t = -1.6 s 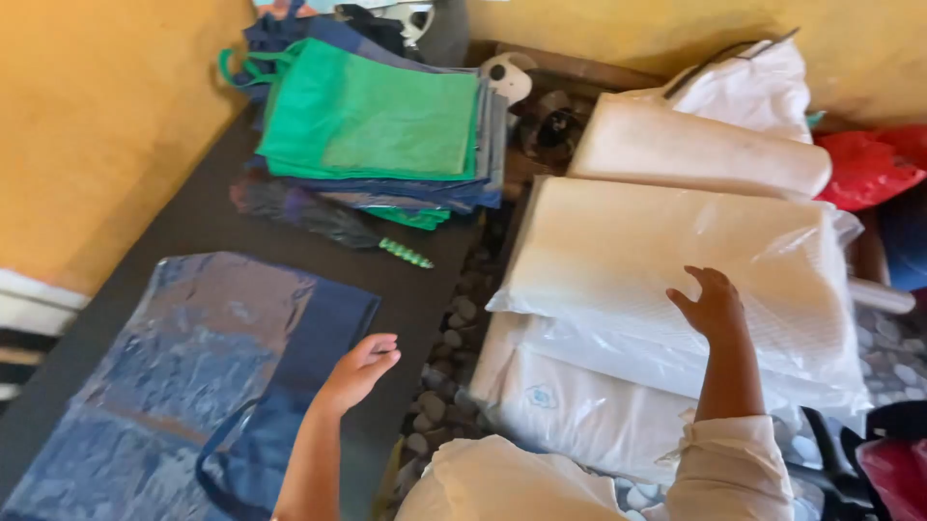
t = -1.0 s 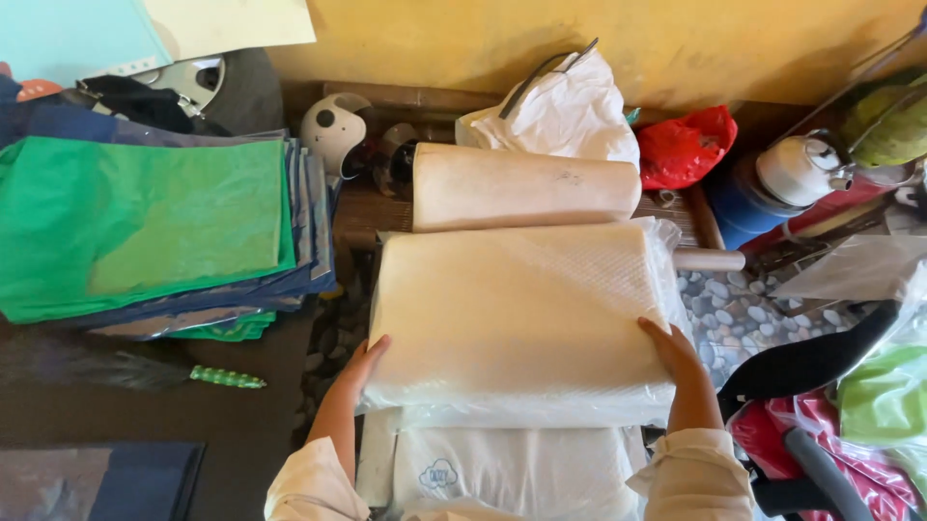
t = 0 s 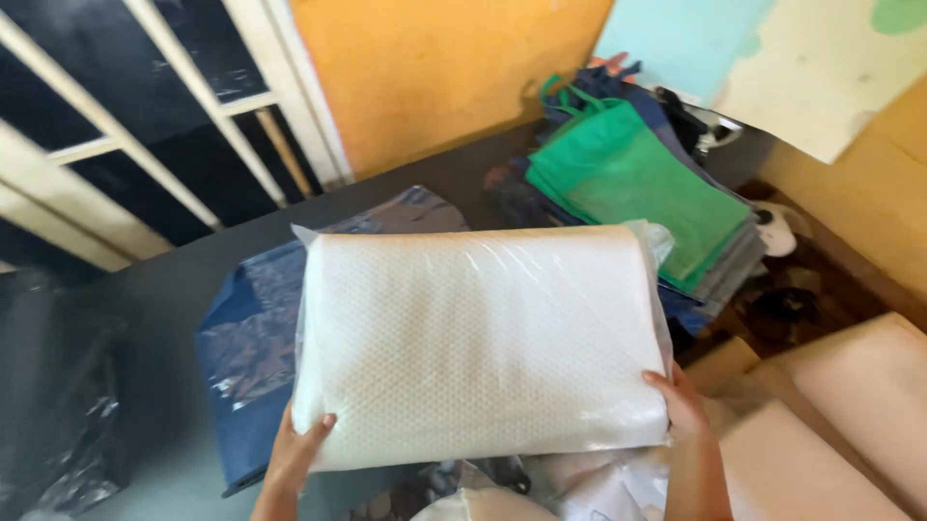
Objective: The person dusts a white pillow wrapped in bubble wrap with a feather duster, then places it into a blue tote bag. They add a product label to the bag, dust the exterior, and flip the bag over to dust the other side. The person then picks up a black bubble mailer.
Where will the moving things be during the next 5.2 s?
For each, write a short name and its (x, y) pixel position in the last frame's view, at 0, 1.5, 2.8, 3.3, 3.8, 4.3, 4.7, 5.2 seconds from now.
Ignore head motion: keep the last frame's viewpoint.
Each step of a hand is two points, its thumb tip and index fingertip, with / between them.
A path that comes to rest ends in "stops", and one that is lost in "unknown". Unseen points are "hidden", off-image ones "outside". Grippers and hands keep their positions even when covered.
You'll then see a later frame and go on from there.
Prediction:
white plastic-wrapped pillow: (485, 344) (361, 333) (339, 332) stops
dark feather duster with green handle: (519, 200) (564, 229) (331, 413) (274, 299) (336, 258) (386, 347) (366, 286) (402, 258)
left hand: (330, 415)/(306, 393) (238, 433)/(227, 444) (239, 426)/(219, 428) (211, 427)/(205, 413) (210, 424)/(204, 410) (242, 407)/(224, 394) stops
right hand: (646, 375)/(649, 355) (582, 282)/(589, 272) (381, 352)/(368, 358) (345, 319)/(334, 310) (372, 284)/(366, 273) (441, 323)/(434, 323) (430, 308)/(421, 298) (438, 291)/(436, 279)

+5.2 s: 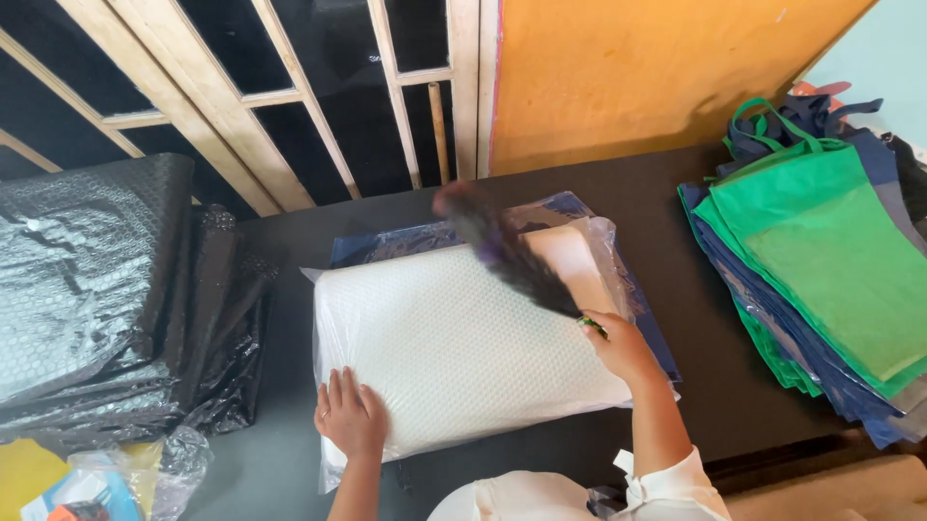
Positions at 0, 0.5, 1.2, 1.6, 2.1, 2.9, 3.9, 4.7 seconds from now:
dark feather duster with green handle: (524, 268) (501, 335) (594, 360) (606, 289) (640, 295) (658, 281) (669, 299) (658, 285)
left hand: (359, 388)/(345, 369) (359, 387)/(344, 369) (360, 390)/(345, 372) (360, 389)/(344, 371) (358, 389)/(344, 372) (360, 390)/(345, 372) (320, 400)/(314, 391) (188, 428)/(242, 388)
right hand: (586, 325)/(581, 310) (590, 361)/(585, 355) (685, 397)/(674, 385) (679, 367)/(674, 353) (685, 358)/(683, 352) (699, 351)/(698, 341) (689, 370)/(700, 355) (760, 311)/(719, 266)

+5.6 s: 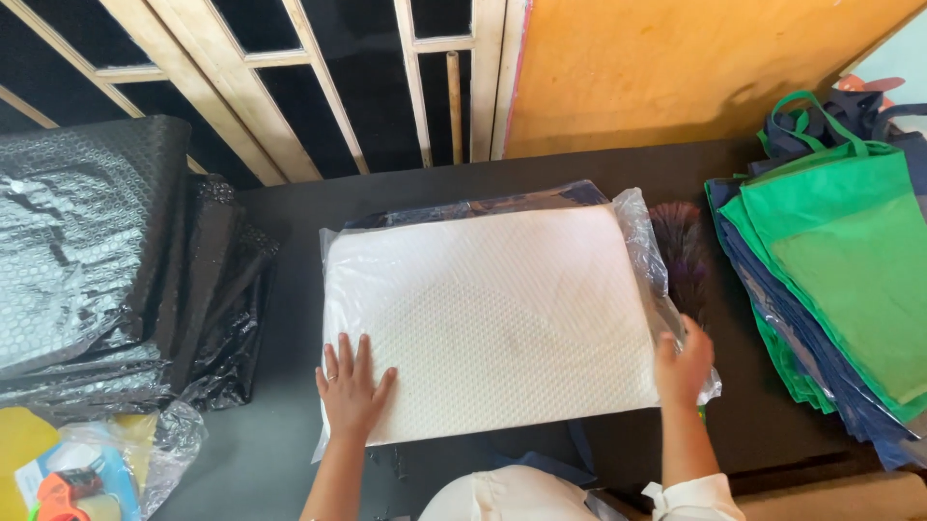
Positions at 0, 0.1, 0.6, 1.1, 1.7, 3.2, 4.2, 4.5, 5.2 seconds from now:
dark feather duster with green handle: (687, 282) (687, 282) (680, 238) (434, 330) (400, 354) (560, 250) (479, 366) (554, 254) (665, 280)
left hand: (392, 369)/(363, 336) (387, 373)/(358, 337) (329, 382)/(319, 362) (319, 386)/(332, 381) (274, 423)/(301, 389) (381, 374)/(354, 348) (380, 377)/(357, 358) (381, 375)/(353, 350) (380, 376)/(354, 351)
right hand: (667, 334)/(684, 315) (706, 367)/(729, 345) (684, 345)/(698, 320) (550, 340)/(540, 330) (514, 346)/(505, 339) (600, 309)/(596, 295) (598, 376)/(577, 368) (621, 315)/(613, 300) (717, 359)/(712, 345)

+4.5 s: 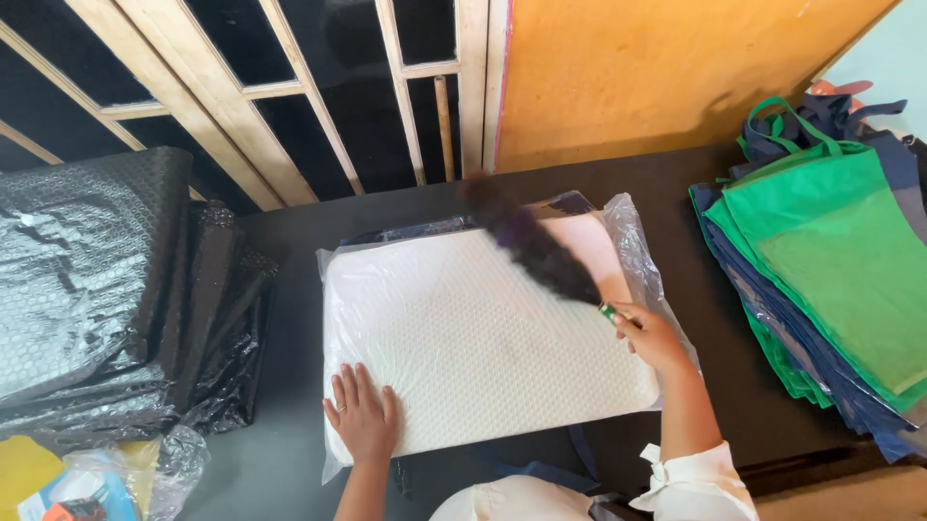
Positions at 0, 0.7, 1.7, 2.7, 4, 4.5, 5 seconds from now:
white plastic-wrapped pillow: (487, 336) (487, 336) (487, 336) (487, 336) (483, 382) (496, 378) (531, 355)
dark feather duster with green handle: (547, 260) (656, 281) (609, 276) (603, 309) (732, 317) stops
left hand: (385, 389)/(356, 365) (384, 389)/(356, 366) (383, 388)/(356, 365) (384, 389)/(357, 365) (248, 417)/(249, 374) (362, 411)/(336, 397) (413, 410)/(410, 413)
right hand: (617, 317)/(608, 304) (713, 357)/(709, 344) (686, 372)/(672, 352) (680, 383)/(672, 369) (771, 374)/(753, 309) (587, 415)/(587, 389) (564, 432)/(557, 436)

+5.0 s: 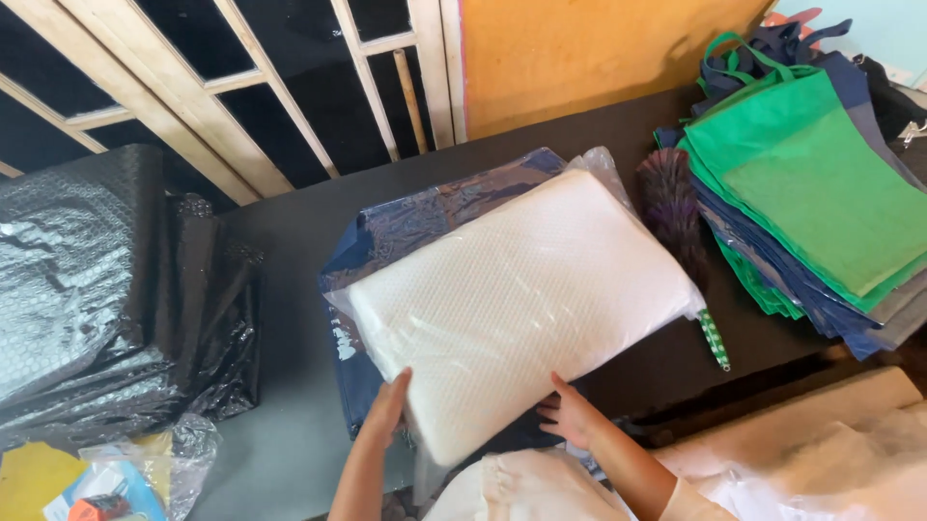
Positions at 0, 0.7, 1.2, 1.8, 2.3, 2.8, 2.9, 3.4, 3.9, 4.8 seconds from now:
white plastic-wrapped pillow: (514, 307) (638, 291) (685, 320) (602, 308) (547, 314) (523, 319) (515, 315) (499, 288) (488, 288) (496, 269)
blue tote bag with clear panel: (427, 232) (438, 290) (377, 248) (360, 254) (360, 243) (356, 236) (355, 237) (370, 242) (379, 242) (385, 233)
left hand: (406, 369)/(405, 376) (490, 395)/(502, 380) (448, 282)/(429, 258) (405, 219)/(403, 226) (400, 208)/(377, 215) (344, 306)/(341, 290) (335, 320)/(329, 306) (378, 348)/(373, 350) (349, 365)/(355, 365) (382, 355)/(381, 342)
right hand: (552, 373)/(548, 381) (689, 338)/(747, 332) (780, 394)/(821, 342) (679, 326)/(685, 289) (612, 310)/(612, 270) (620, 306)/(602, 307) (614, 305)/(595, 306) (578, 285)/(583, 256) (577, 310)/(601, 280) (413, 313)/(411, 294)

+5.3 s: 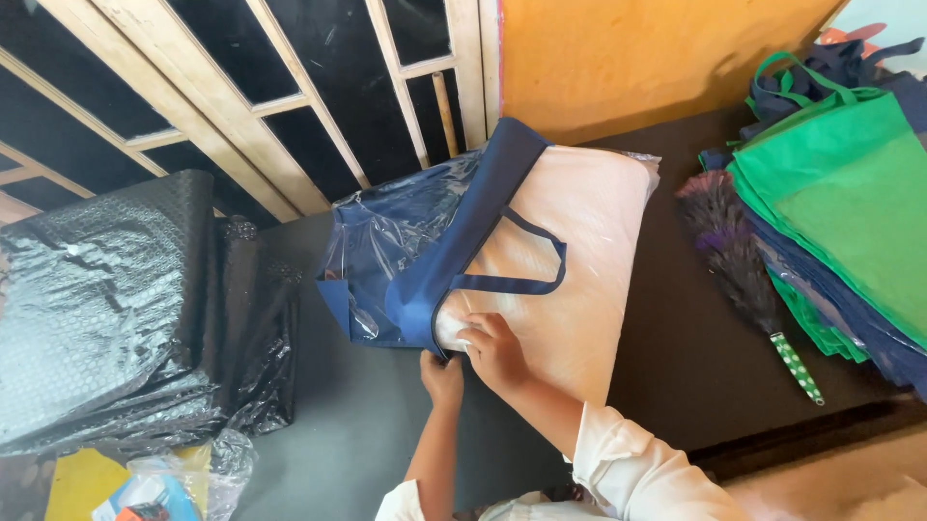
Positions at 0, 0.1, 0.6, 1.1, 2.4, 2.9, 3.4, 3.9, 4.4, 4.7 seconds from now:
white plastic-wrapped pillow: (539, 287) (533, 286) (500, 296) (502, 298) (540, 368) (550, 382) (554, 387) (548, 328) (550, 349) (544, 340)
blue tote bag with clear panel: (423, 243) (419, 245) (402, 274) (414, 271) (491, 262) (518, 296) (537, 325) (529, 271) stops
left hand: (453, 357)/(443, 353) (458, 356)/(451, 348) (439, 393)/(422, 389) (458, 390)/(410, 381) (382, 404)/(384, 393) (389, 436)/(394, 424) (400, 471)/(407, 458) (366, 403)/(382, 396) (395, 471)/(367, 417) (414, 435)/(366, 412)
right hand: (471, 335)/(460, 338) (466, 336)/(456, 338) (432, 381)/(428, 385) (551, 286)/(556, 261) (657, 277)/(651, 272) (696, 337)/(690, 323) (742, 402)/(730, 394) (736, 302)/(732, 318) (762, 330)/(725, 309) (717, 348)/(721, 303)

